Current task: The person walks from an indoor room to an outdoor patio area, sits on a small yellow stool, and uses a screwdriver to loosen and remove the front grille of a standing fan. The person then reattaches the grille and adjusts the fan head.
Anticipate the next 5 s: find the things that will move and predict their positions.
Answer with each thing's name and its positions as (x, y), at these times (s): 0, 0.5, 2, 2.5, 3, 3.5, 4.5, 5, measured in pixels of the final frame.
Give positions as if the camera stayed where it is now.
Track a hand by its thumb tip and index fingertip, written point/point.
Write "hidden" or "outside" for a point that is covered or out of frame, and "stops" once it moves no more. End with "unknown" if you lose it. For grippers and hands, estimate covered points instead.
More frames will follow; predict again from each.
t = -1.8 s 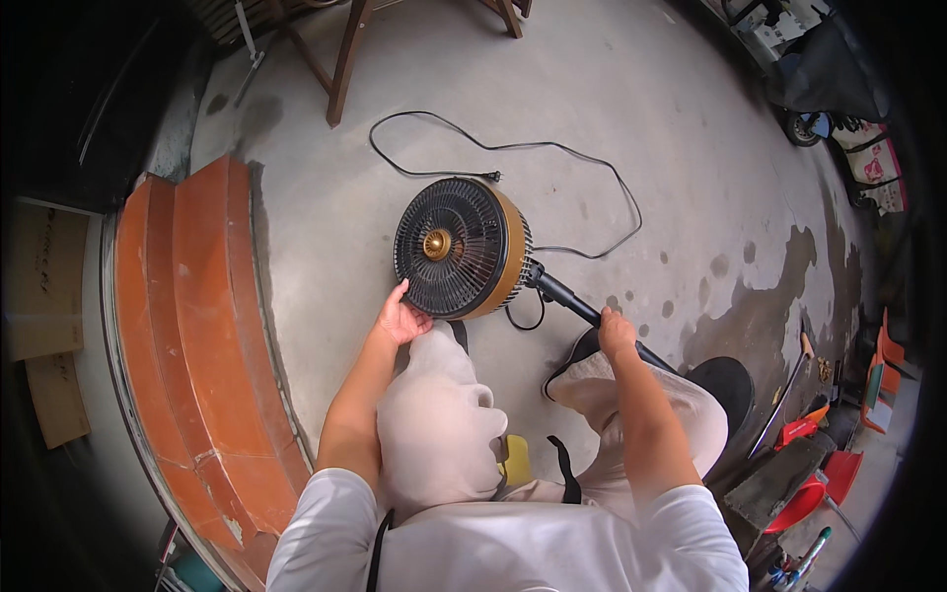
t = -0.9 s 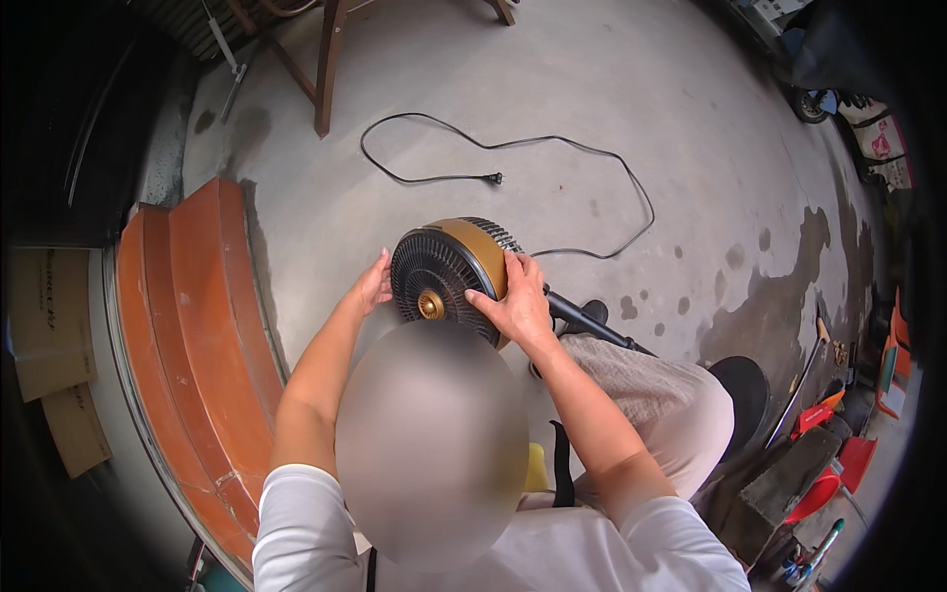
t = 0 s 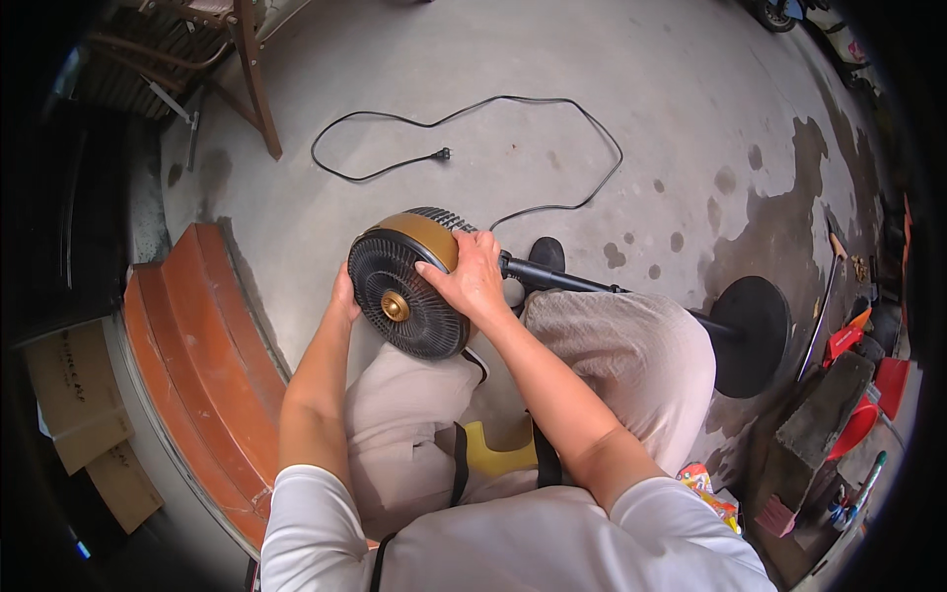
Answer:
black and gold standing fan: (420, 281) (438, 276) (453, 283) (454, 287) (449, 293) (440, 284) (435, 281) (435, 266)
left hand: (354, 254)/(375, 255) (357, 251)/(388, 263) (371, 270)/(394, 276) (374, 274)/(395, 281) (365, 271)/(389, 277) (352, 269)/(385, 272) (355, 263)/(385, 270) (356, 254)/(384, 264)
right hand: (426, 268)/(461, 232) (453, 219)/(472, 215) (459, 217)/(489, 217) (461, 221)/(493, 217) (455, 228)/(485, 227) (491, 257)/(506, 259) (474, 279)/(507, 257) (484, 253)/(499, 245)

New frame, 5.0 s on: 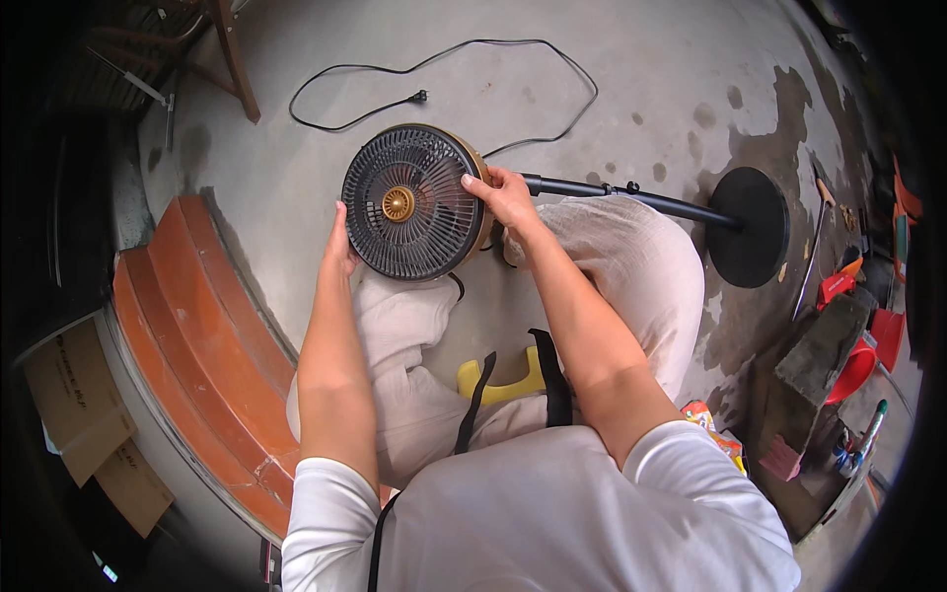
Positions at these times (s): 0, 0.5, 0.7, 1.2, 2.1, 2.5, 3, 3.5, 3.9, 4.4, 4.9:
black and gold standing fan: (417, 203) (422, 170) (422, 165) (416, 156) (409, 138) (405, 134) (405, 132) (407, 128) (411, 127) (428, 137) (431, 147)
left hand: (337, 200)/(367, 210) (344, 179)/(364, 196) (345, 174)/(364, 193) (352, 160)/(365, 178) (404, 168)/(383, 168) (411, 157)/(386, 161) (410, 153)/(386, 159) (411, 143)/(387, 152) (412, 145)/(388, 154) (407, 174)/(386, 175) (357, 139)/(372, 142)
right hand: (464, 181)/(479, 177) (473, 116)/(483, 139) (475, 108)/(484, 125) (456, 128)/(467, 99) (441, 149)/(401, 114) (422, 151)/(386, 114) (411, 137)/(382, 105) (419, 120)/(390, 90) (426, 108)/(426, 57) (453, 77)/(496, 77) (460, 110)/(478, 102)

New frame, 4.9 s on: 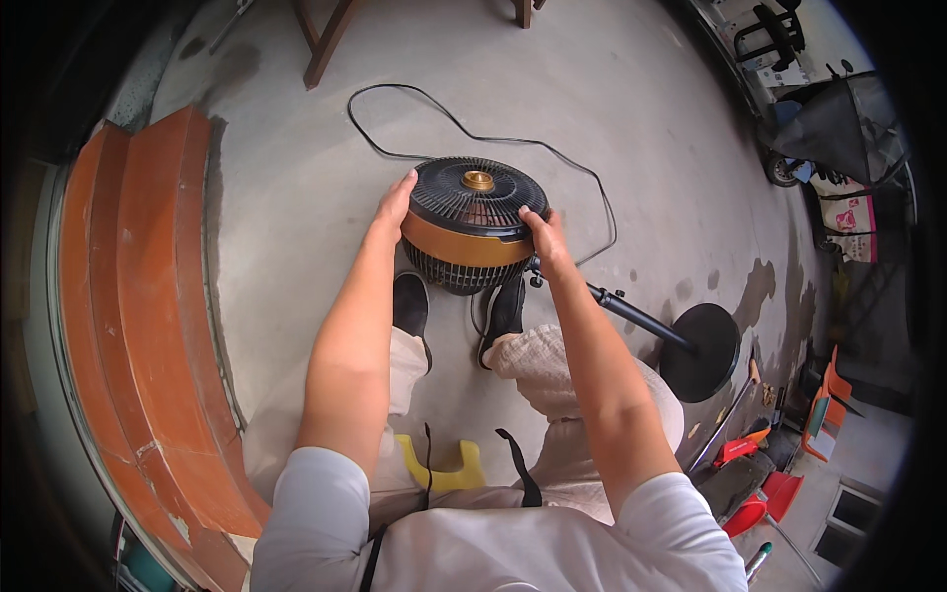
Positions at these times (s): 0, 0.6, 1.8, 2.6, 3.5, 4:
black and gold standing fan: (472, 223) (455, 279) (462, 305) (464, 306) (468, 310) (465, 301)
left hand: (409, 173)/(413, 182) (381, 253)/(380, 243) (424, 228)/(436, 230) (424, 237)/(430, 226) (451, 237)/(450, 226) (390, 303)/(378, 292)
right hand: (523, 210)/(534, 208) (502, 310)/(540, 292) (537, 321)/(544, 304) (539, 314)/(546, 295) (539, 306)/(543, 285) (523, 246)/(524, 238)

